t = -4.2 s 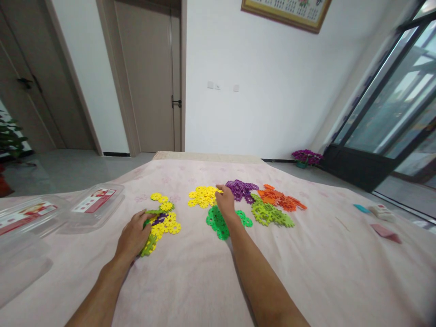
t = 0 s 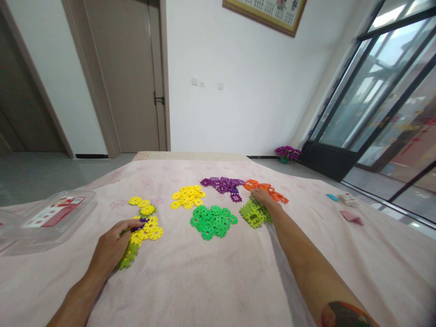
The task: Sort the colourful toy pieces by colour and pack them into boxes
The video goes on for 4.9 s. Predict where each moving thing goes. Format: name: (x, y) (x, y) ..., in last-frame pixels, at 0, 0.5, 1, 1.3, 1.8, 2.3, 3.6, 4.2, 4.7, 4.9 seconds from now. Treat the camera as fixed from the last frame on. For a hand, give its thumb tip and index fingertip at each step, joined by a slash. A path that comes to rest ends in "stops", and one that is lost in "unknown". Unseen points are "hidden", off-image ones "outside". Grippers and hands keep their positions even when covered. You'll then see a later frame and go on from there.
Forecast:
purple toy piece: (140, 223) (140, 223) (140, 223) (139, 224) (142, 225) (158, 204) (251, 192) stops
yellow disc: hidden hidden hidden hidden hidden (162, 224) (163, 223) (178, 207) hidden hidden
yellow disc: hidden hidden hidden hidden hidden hidden hidden (160, 233) (162, 228) (170, 216)
left hand: (130, 232)/(142, 225) (127, 230)/(138, 222) (120, 225)/(128, 217) (122, 223)/(130, 216) (122, 223)/(130, 216) (124, 223)/(131, 216) (121, 226)/(130, 219) stops
right hand: (252, 192)/(251, 196) (247, 191)/(247, 197) (158, 222)/(156, 222) (141, 226)/(146, 217) (144, 229)/(148, 219) (162, 205)/(163, 206) (164, 228)/(166, 221) (178, 210)/(175, 205) (160, 234)/(162, 226) (174, 214)/(172, 211)

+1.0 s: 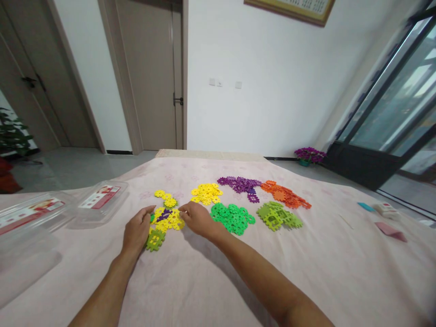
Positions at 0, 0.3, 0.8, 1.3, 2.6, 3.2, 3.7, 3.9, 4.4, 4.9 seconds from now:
purple toy piece: (163, 215) (164, 214) (166, 216) (182, 198) (271, 194) stops
yellow disc: hidden hidden hidden (185, 217) (185, 216) (198, 203) hidden hidden hidden hidden
yellow disc: hidden hidden hidden hidden hidden (181, 224) (183, 220) (190, 210) hidden hidden
right hand: (181, 214)/(179, 214) (166, 216)/(169, 209) (168, 220)/(171, 211) (185, 199)/(186, 200) (186, 221)/(187, 214) (198, 205)/(195, 201) (182, 226)/(183, 219) (194, 209)/(192, 205) (183, 218)/(182, 209) (177, 219)/(180, 224)

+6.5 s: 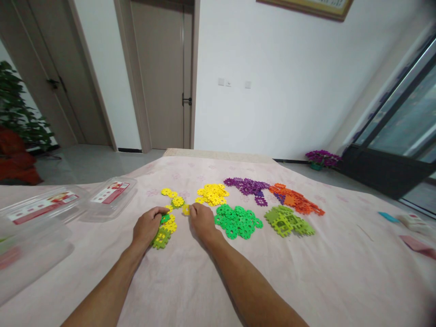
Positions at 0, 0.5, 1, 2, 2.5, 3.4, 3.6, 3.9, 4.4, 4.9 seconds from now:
lime green square piece: (178, 202) (178, 202) (179, 207) (185, 229) stops
yellow disc: hidden hidden hidden hidden (183, 214) (184, 215) (184, 215) (200, 196) hidden hidden
yellow disc: (178, 201) (178, 201) (179, 206) (186, 227) (186, 227) (186, 227) (186, 227) (186, 227) (184, 230) (186, 214)
yellow disc: hidden (167, 192) (171, 197) (178, 208) stops
left hand: (160, 215)/(167, 211) (166, 205)/(169, 199) unknown
right hand: (192, 205)/(190, 214) (193, 207)/(192, 203) (195, 208)/(192, 203) (186, 212)/(188, 215) (192, 205)/(193, 201) (183, 218)/(187, 211) (184, 217)/(187, 213) (199, 200)/(201, 196) (187, 236)/(183, 221) (184, 223)/(190, 220)

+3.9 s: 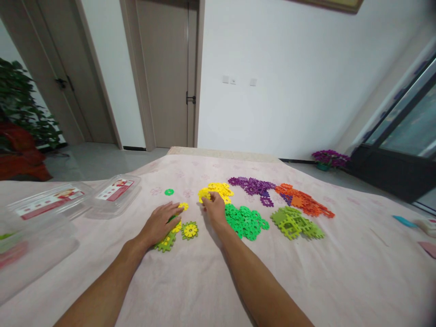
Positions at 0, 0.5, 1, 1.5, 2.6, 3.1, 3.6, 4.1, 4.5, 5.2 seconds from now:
lime green square piece: (190, 231) (190, 231) (190, 231) (191, 238) (288, 218) hidden hidden hidden hidden hidden
yellow disc: (191, 230) (189, 230) (190, 213) (190, 219) (190, 219) (189, 220) (197, 205) hidden hidden hidden
left hand: (181, 217)/(183, 209) (168, 204)/(173, 203) (167, 203)/(171, 203) (168, 203)/(171, 204) (167, 202)/(171, 203) (165, 201)/(170, 202) (166, 200)/(171, 202) (166, 199)/(170, 201) (165, 200)/(170, 201) (165, 200)/(167, 195)
right hand: (203, 199)/(205, 195) (191, 236)/(187, 220) (188, 222)/(194, 219) (196, 234)/(193, 226) (293, 204)/(286, 203) (192, 224)/(192, 214) (201, 204)/(200, 199) (185, 213)/(178, 204) (188, 210)/(186, 209) (199, 209)/(191, 205)

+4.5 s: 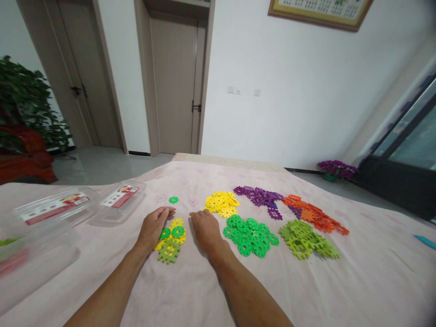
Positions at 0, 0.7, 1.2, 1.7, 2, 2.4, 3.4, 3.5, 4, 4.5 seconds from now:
green disc: (174, 200) (174, 200) (186, 208) (195, 226) (201, 224) hidden hidden hidden hidden hidden
green disc: (178, 232) (178, 232) (178, 232) (178, 232) (178, 232) (178, 232) (178, 233) (179, 232) (190, 220) (241, 217)
left hand: (171, 209)/(175, 210) (170, 209)/(172, 203) (184, 217)/(188, 210) (171, 221)/(175, 216) (172, 222)/(176, 219) stops
right hand: (193, 221)/(191, 219) (205, 220)/(197, 216) (202, 220)/(196, 220) (190, 230)/(192, 226) (199, 224)/(200, 221) (241, 212)/(239, 214) (181, 237)/(180, 231) (182, 235)/(180, 231) (197, 218)/(193, 220) (248, 214)/(243, 217)

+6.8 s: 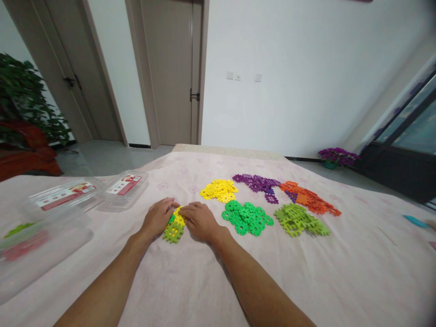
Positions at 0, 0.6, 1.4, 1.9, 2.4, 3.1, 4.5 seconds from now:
yellow disc: (179, 213) (180, 216) (205, 194) hidden hidden hidden hidden
yellow disc: hidden hidden (181, 222) (180, 221) (190, 210) hidden hidden
left hand: (173, 208)/(179, 207) (172, 208)/(179, 206) (172, 208)/(179, 207) (172, 208)/(179, 207) (172, 208)/(179, 206) (164, 204)/(171, 202) unknown
right hand: (184, 220)/(178, 217) (185, 218)/(180, 210) (214, 198)/(211, 190) (183, 223)/(179, 218) (194, 209)/(193, 208) (175, 235)/(177, 218) (272, 178)/(268, 174)

